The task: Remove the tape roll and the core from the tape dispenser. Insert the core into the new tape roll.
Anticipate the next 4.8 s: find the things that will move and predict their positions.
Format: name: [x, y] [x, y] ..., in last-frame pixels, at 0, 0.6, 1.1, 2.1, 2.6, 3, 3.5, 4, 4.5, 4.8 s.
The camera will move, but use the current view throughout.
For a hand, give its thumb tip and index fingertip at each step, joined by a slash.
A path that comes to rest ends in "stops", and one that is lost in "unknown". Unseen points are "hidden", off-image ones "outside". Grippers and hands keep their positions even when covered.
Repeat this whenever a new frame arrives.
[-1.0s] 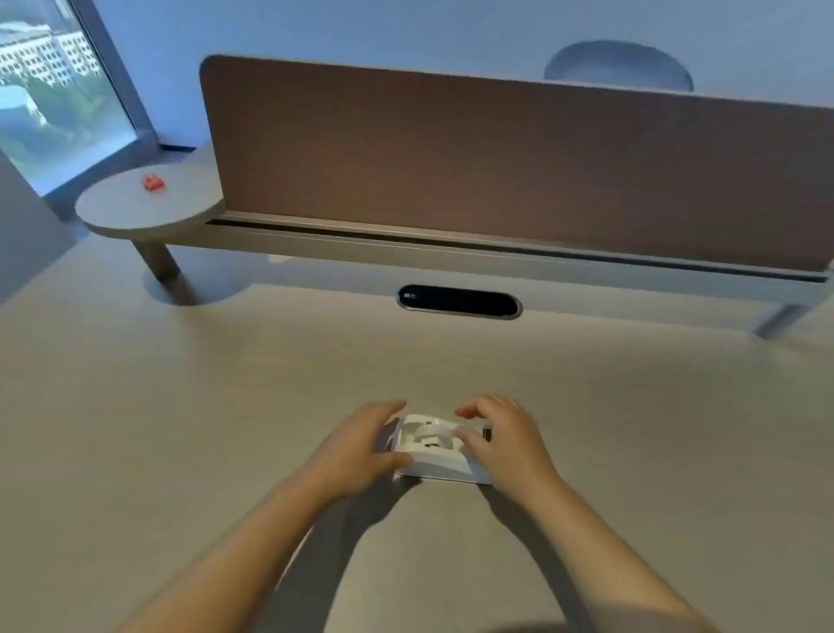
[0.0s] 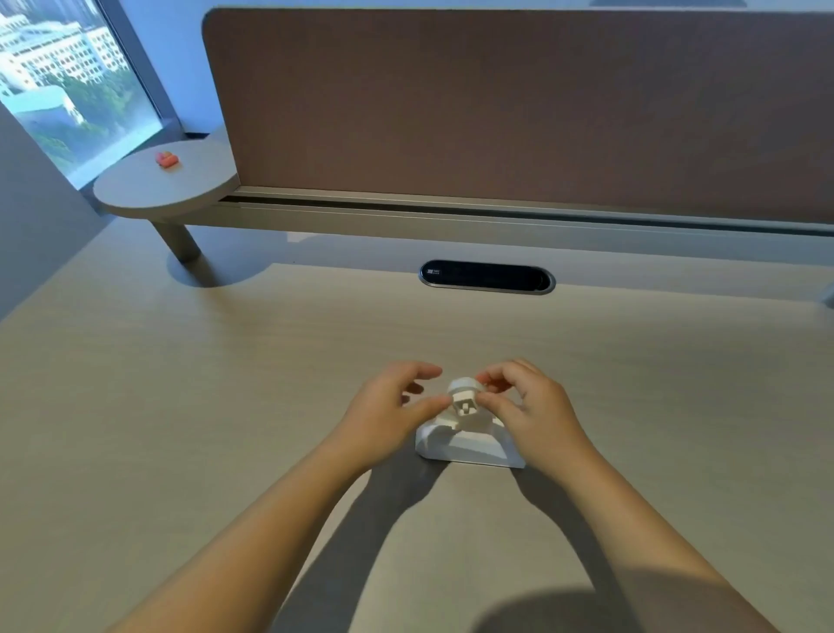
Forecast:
small white plastic core: [465, 403] [482, 513] outside [664, 526] [641, 523] [550, 522] [535, 511] [527, 525] [533, 537] [537, 552]
thin white used-up tape roll: [465, 389] [468, 498] [435, 615] [468, 556] stops
full translucent tape roll: hidden [604, 555] [596, 514] [586, 464] [593, 498] [533, 511] [523, 506] [516, 517] [536, 527] [535, 537]
left hand: [452, 393]/[448, 367] [473, 495]/[473, 521] [443, 587]/[458, 605] [569, 477]/[578, 446] [594, 486]/[600, 506] [524, 496]/[548, 509] [513, 492]/[528, 511] [512, 498]/[523, 518] [519, 501]/[543, 511] [535, 533]/[539, 536]
right hand: [472, 387]/[468, 384] [458, 507]/[478, 482] outside/[460, 608] [656, 523]/[664, 506] [640, 523]/[641, 492] [548, 522]/[546, 496] [535, 506]/[538, 486] [534, 538]/[528, 501] [532, 548]/[548, 515] [548, 574]/[539, 528]

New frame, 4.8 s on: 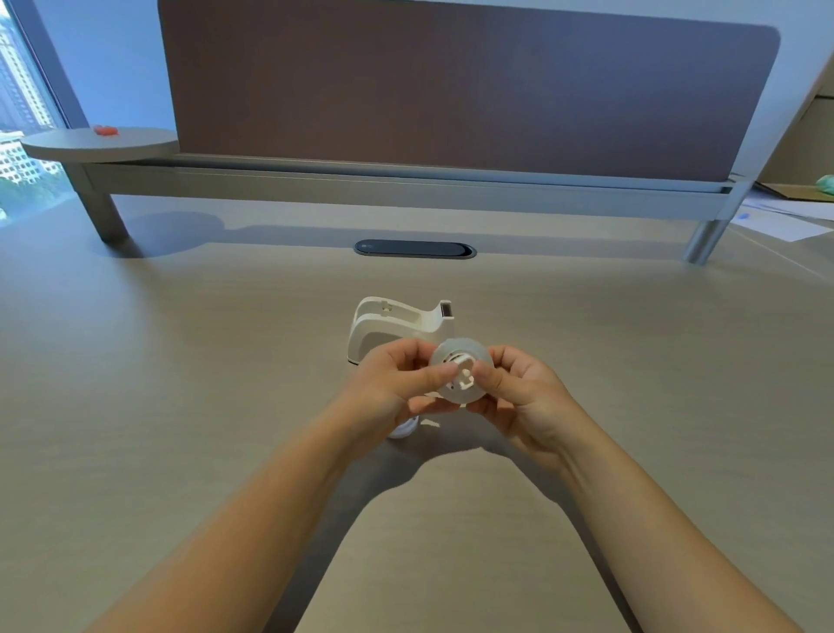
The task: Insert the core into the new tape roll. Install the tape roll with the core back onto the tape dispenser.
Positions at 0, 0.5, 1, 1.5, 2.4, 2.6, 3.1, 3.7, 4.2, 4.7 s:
small white plastic core: [461, 372] [459, 383] [457, 378] [443, 356] [390, 312] stops
full translucent tape roll: [460, 369] [458, 377] [457, 372] [445, 347] [392, 307] stops
left hand: [459, 363]/[464, 366] [458, 371]/[447, 371] [457, 363]/[454, 362] [433, 350]/[440, 336] [382, 294]/[386, 286] [384, 293]/[391, 291] [381, 293]/[394, 291] [374, 326]/[371, 293] stops
right hand: [468, 362]/[463, 362] [465, 381]/[468, 374] [452, 365]/[462, 366] [447, 355]/[463, 332] [399, 327]/[407, 298] [398, 327]/[407, 298] [397, 329]/[405, 303] [392, 277]/[389, 288] [400, 281]/[407, 296] [388, 291]/[415, 299]

